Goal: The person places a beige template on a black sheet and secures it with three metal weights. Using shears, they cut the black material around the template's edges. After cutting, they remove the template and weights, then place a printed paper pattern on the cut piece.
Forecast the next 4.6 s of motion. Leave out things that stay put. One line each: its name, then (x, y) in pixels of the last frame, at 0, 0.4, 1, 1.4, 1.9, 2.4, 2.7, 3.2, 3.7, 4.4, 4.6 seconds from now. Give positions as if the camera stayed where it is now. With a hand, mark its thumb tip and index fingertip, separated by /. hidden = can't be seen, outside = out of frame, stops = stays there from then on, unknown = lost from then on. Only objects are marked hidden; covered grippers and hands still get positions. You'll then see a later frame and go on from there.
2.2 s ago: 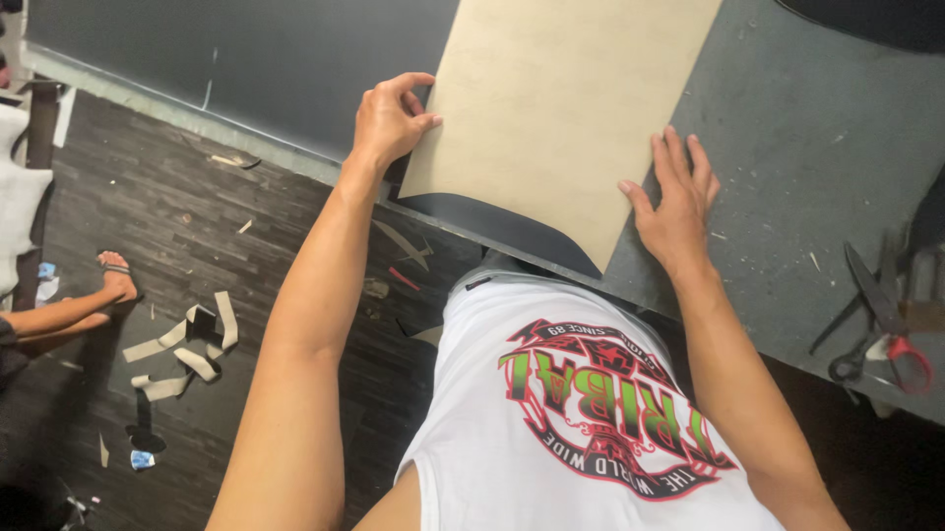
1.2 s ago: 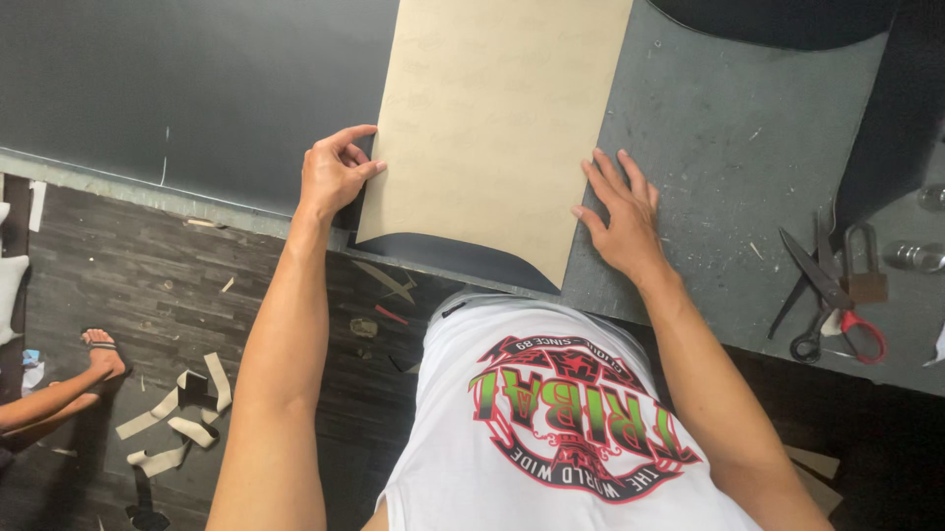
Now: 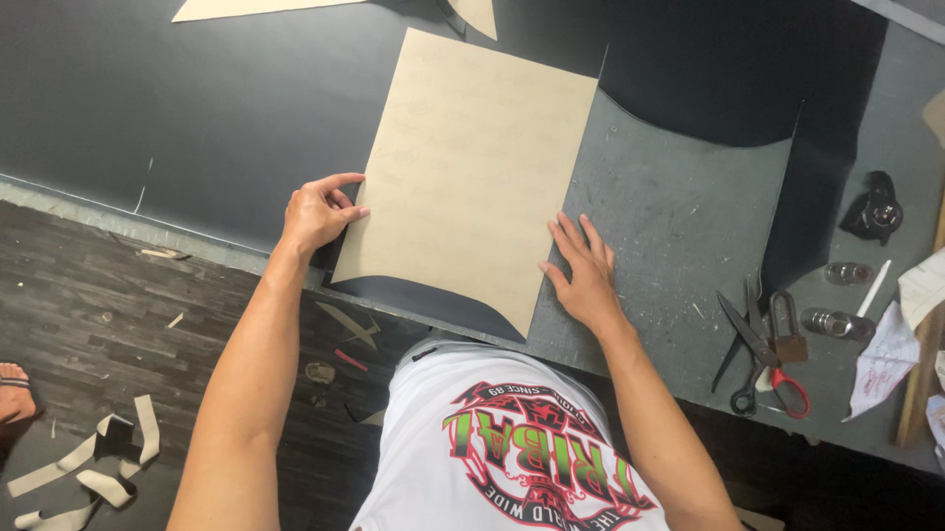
right hand: (540, 269)/(550, 225) (542, 268)/(552, 225) (543, 273)/(553, 226) (539, 275)/(552, 226) (535, 284)/(549, 231) (532, 291)/(546, 236) stops

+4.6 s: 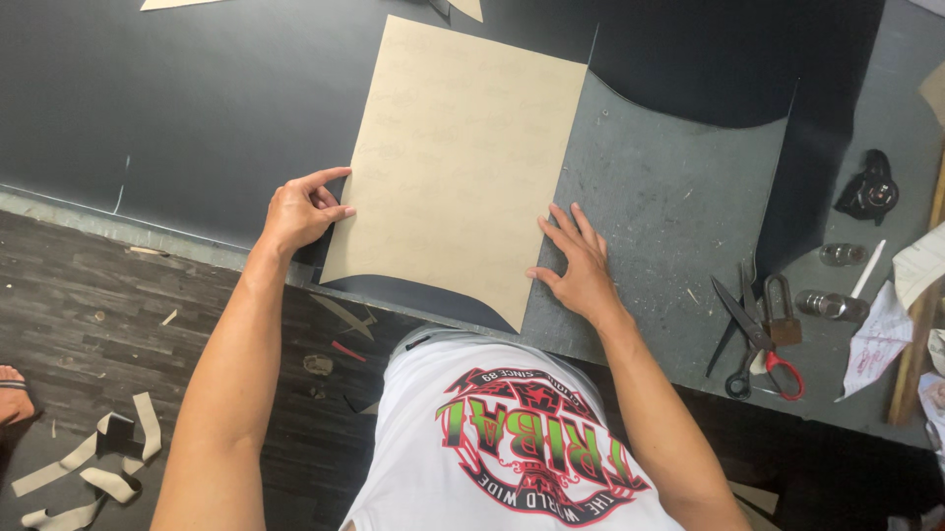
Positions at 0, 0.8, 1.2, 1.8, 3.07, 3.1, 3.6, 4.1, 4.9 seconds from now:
narrow metal socket weight: (843, 255) (843, 255) (843, 255) (843, 255) (689, 172) (657, 166) (447, 40) (457, 37) (457, 37)
wide shiny metal socket weight: (849, 308) (849, 308) (849, 308) hidden (696, 191) (666, 187) (466, 64) (541, 67) (568, 47)
dark metal socket weight: (814, 302) (814, 302) (814, 302) (814, 302) (681, 210) (651, 208) hidden hidden (462, 206)
left hand: (353, 214)/(348, 174) (462, 229)/(435, 190) (463, 227)/(439, 187) (457, 220)/(432, 179) (471, 226)/(463, 188) (469, 227)/(464, 189) (462, 242)/(470, 207) (463, 242)/(470, 211) (449, 250)/(460, 190)
right hand: (528, 277)/(541, 222) (528, 277)/(541, 222) (626, 256)/(646, 216) (806, 290)/(890, 272) (681, 182)/(694, 174) (648, 179)/(660, 169) (449, 93)/(462, 78) (515, 103)/(565, 54) (449, 233)/(461, 177)

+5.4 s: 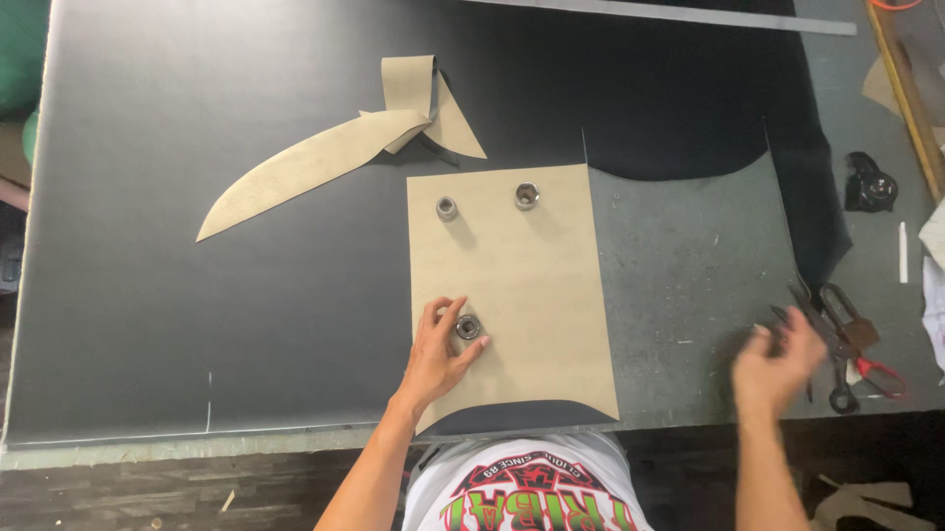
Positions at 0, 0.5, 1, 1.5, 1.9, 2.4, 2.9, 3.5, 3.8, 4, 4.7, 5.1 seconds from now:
shears with red and black handles: (842, 351) (827, 351) (804, 361) (736, 331) (674, 336) stops
dark metal socket weight: (468, 326) (453, 320) (431, 317) stops
left hand: (485, 341)/(463, 298) (470, 318)/(442, 286) (445, 346)/(415, 328) outside outside (657, 376)/(664, 374) (507, 376)/(499, 358) (507, 373)/(501, 363) stops
right hand: (762, 337)/(792, 310) (811, 381)/(844, 365) (796, 412)/(820, 365) (721, 383)/(709, 346) (679, 390)/(658, 362) stops

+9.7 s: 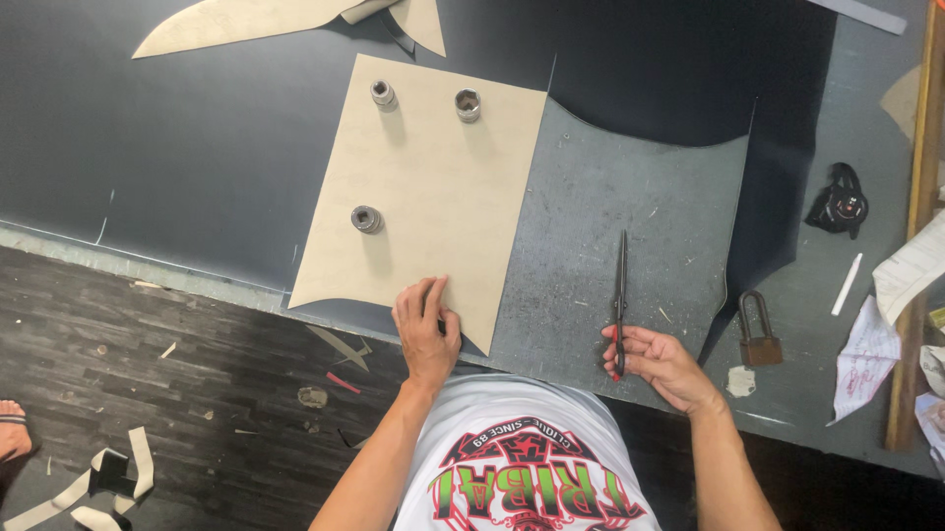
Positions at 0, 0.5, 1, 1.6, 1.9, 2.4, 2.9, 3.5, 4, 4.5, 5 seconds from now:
shears with red and black handles: (620, 305) (620, 304) (619, 305) (621, 307) (579, 355) (555, 372) (535, 367) (533, 366) (537, 368) (530, 364) (524, 360)
left hand: (446, 311)/(442, 278) (448, 312)/(444, 284) (447, 311)/(444, 285) (447, 312)/(445, 286) (450, 313)/(446, 283) (456, 315)/(455, 296) (461, 320)/(458, 301) (461, 319)/(458, 300) (460, 320)/(456, 298) (462, 328)/(451, 300) (465, 335)/(443, 289)
right hand: (621, 360)/(604, 334) (623, 361)/(605, 334) (623, 362)/(605, 335) (623, 361)/(606, 336) (596, 419)/(584, 393) (587, 428)/(577, 411) (566, 438)/(558, 410) (557, 441)/(559, 414) (557, 439)/(560, 414) (550, 434)/(553, 412) (542, 421)/(545, 403)

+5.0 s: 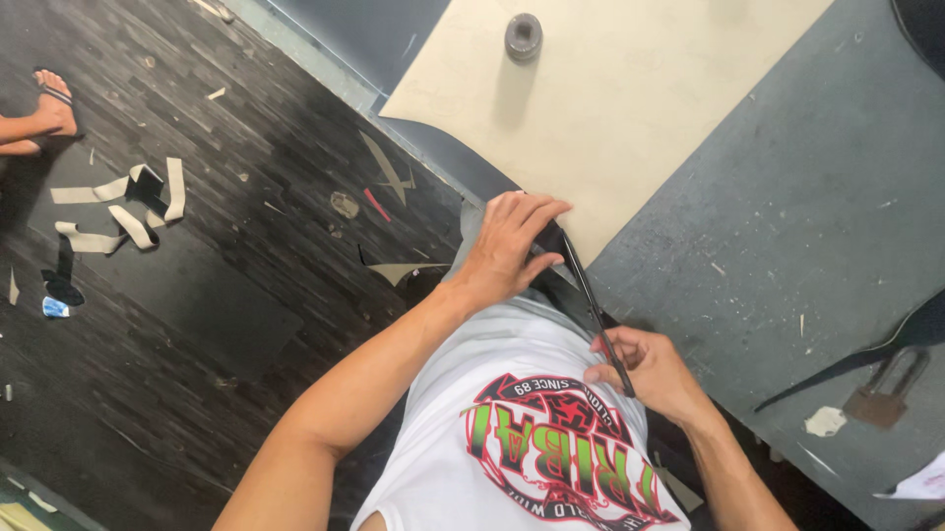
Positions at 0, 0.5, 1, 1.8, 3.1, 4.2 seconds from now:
shears with red and black handles: (592, 302) (577, 292) (579, 301) (583, 284) (591, 260) (576, 240)
left hand: (557, 260)/(565, 201) (549, 260)/(557, 203) (542, 259)/(536, 201) (542, 257)/(534, 196) (564, 272)/(494, 178) (500, 211)/(472, 154)
right hand: (585, 372)/(592, 353) (579, 360)/(589, 345) (581, 368)/(592, 355) (589, 355)/(595, 336) (601, 323)/(606, 302) (589, 295)/(596, 278)

